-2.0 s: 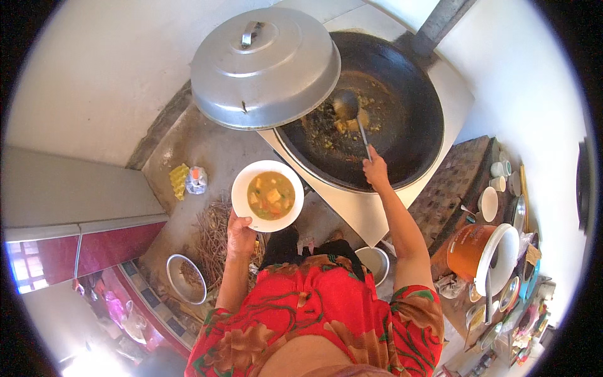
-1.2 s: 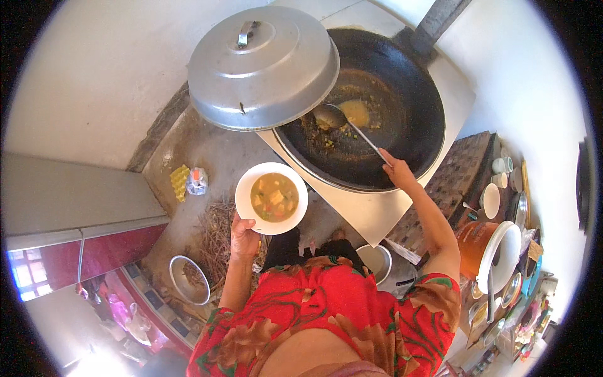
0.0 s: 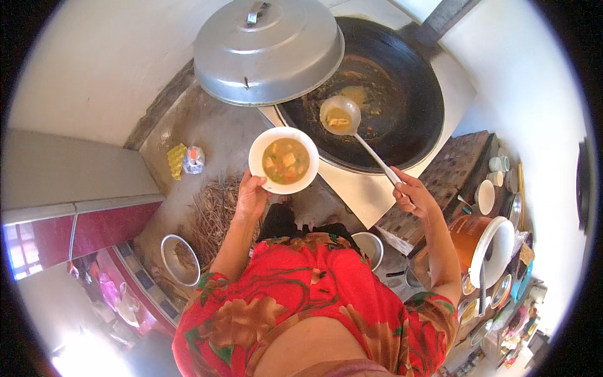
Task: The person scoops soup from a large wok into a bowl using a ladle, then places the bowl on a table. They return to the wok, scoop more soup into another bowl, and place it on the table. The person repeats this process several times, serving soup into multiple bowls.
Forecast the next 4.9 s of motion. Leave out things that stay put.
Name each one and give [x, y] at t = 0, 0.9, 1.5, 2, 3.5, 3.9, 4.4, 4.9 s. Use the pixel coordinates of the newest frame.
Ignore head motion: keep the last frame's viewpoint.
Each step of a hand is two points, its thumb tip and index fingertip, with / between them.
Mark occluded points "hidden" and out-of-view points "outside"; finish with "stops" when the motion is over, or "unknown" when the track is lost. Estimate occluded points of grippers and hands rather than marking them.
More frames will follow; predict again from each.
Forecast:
white soup bowl: [284, 160] [307, 128] [274, 159] [268, 169] [309, 141] [314, 132] [280, 159] [270, 164]
long-handled metal ladle: [360, 139] [375, 110] [394, 121] [373, 105] [368, 129] [371, 124] [395, 117] [355, 122]
left hand: [264, 178]/[264, 161] [286, 147]/[287, 128] [254, 181]/[254, 159] [249, 191]/[248, 169] [289, 157]/[290, 140] [291, 149]/[292, 130] [260, 180]/[259, 158] [252, 186]/[251, 165]
right hand: [398, 185]/[392, 169] [393, 197]/[400, 173] [401, 156]/[404, 143] [383, 147]/[386, 131] [404, 214]/[410, 186] [390, 218]/[395, 191] [397, 153]/[403, 137] [379, 158]/[379, 142]

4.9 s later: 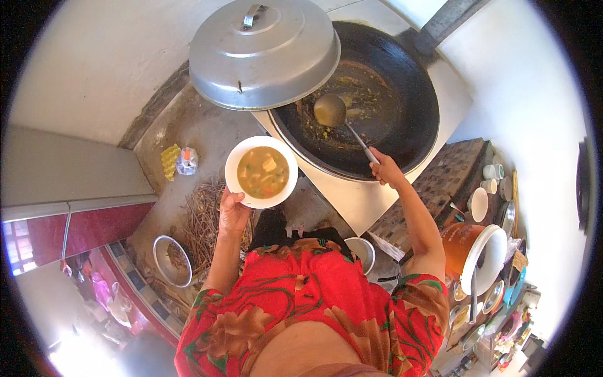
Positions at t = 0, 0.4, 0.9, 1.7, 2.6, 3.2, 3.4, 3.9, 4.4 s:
white soup bowl: [261, 172] [275, 172] [296, 155] [301, 144] [250, 173] [252, 182] [262, 181] [300, 183] [316, 188]
long-handled metal ladle: [350, 128] [347, 155] [360, 142] [350, 151] [353, 140] [398, 113] [377, 106] [380, 108] [346, 115]
left hand: [243, 194]/[243, 173] [254, 192]/[254, 171] [275, 172]/[276, 154] [280, 159]/[282, 140] [233, 198]/[232, 174] [232, 205]/[233, 182] [243, 204]/[243, 182] [277, 199]/[280, 179] [295, 200]/[297, 181]
right hand: [373, 165]/[373, 149] [384, 198]/[380, 181] [394, 224]/[400, 198] [383, 234]/[387, 217] [383, 191]/[380, 170] [398, 145]/[402, 132] [384, 145]/[387, 131] [390, 151]/[393, 135] [373, 160]/[373, 140]

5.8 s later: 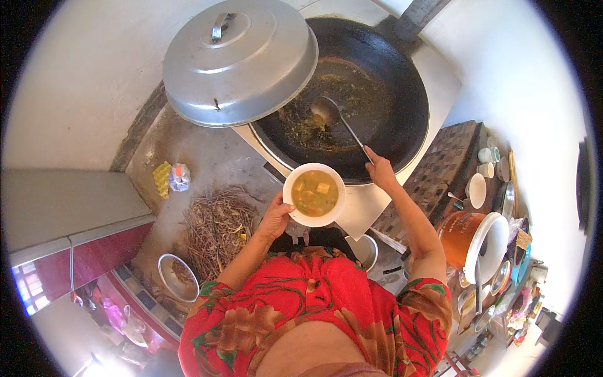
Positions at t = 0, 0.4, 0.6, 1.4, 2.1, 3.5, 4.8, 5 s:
white soup bowl: [314, 194] [315, 195] [315, 195] [299, 190] [274, 163] [270, 175] [248, 191] [250, 193]
long-handled metal ladle: [342, 120] [379, 106] [351, 118] [346, 148] [364, 132] [340, 147] [349, 135] [336, 151]
left hand: [295, 206]/[296, 188] [294, 209]/[294, 190] [295, 209]/[295, 190] [279, 205]/[279, 186] [254, 187]/[252, 166] [251, 197]/[250, 177] [231, 219]/[229, 195] [233, 218]/[230, 196]
right hand: [371, 162]/[370, 143] [390, 147]/[391, 131] [375, 158]/[373, 140] [395, 222]/[395, 195] [384, 206]/[388, 181] [392, 226]/[395, 198] [374, 174]/[374, 158] [371, 191]/[368, 174]

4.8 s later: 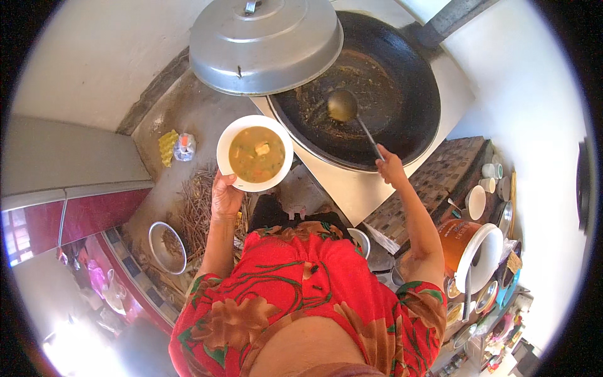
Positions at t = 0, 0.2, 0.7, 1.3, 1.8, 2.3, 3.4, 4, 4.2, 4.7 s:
white soup bowl: [254, 153] [257, 155] [276, 141] [298, 115] [268, 134] [254, 145] [251, 152] [255, 158] [261, 156] [280, 137]
long-handled metal ladle: [359, 121] [345, 132] [354, 119] [357, 116] [396, 104] [350, 82] [358, 94] [345, 111] [338, 123] [359, 115]
left hand: [233, 176]/[235, 154] [236, 177]/[235, 157] [255, 159]/[257, 142] [274, 132]/[275, 115] [245, 155]/[246, 134] [233, 168]/[236, 147] [230, 175]/[232, 154] [234, 181]/[237, 159] [239, 178]/[241, 157] [258, 154]/[258, 135]
right hand: [379, 162]/[380, 147] [374, 174]/[373, 159] [387, 205]/[394, 179] [384, 210]/[394, 187] [398, 140]/[402, 128] [365, 123]/[367, 106] [377, 144]/[380, 127] [369, 153]/[368, 137] [371, 169]/[369, 151] [393, 203]/[400, 176]

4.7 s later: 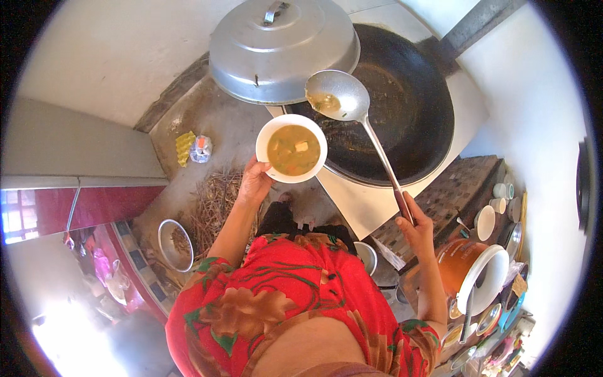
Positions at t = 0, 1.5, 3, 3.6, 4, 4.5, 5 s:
white soup bowl: [291, 148] hidden [269, 160] [293, 128] [302, 120] [312, 118] [282, 139]
long-handled metal ladle: [368, 131] [363, 122] [345, 148] [345, 134] [374, 115] [390, 120] [438, 113]
right hand: [396, 219]/[406, 193] [377, 162]/[379, 148] [386, 210]/[386, 189] [407, 220]/[407, 204] [395, 220]/[407, 197] [390, 225]/[395, 206] [416, 165]/[422, 154]

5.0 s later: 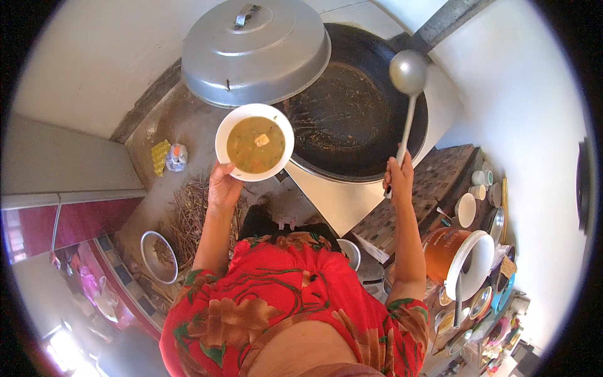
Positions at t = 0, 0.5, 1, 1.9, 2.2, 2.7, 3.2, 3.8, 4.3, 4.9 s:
white soup bowl: [254, 142] [230, 162] [227, 162] [229, 156] [224, 159] [222, 159] [227, 161] stops
long-handled metal ladle: [412, 106] [384, 103] [344, 108] [328, 119] [370, 105] [321, 120] [343, 112] [343, 103] [332, 128] [330, 129]
left hand: [231, 164]/[232, 144] [209, 184]/[213, 163] [207, 185]/[210, 165] [206, 175]/[212, 155] [200, 179]/[206, 159] [200, 181]/[204, 160] [205, 183]/[208, 163] stops
right hand: [393, 158]/[398, 147] [373, 132]/[377, 137] [352, 146]/[355, 148] [355, 158]/[354, 155] [366, 136]/[369, 137] [343, 151]/[342, 154] [351, 144]/[352, 144] [343, 131]/[345, 134] [355, 155]/[352, 158] [348, 163]/[350, 166]

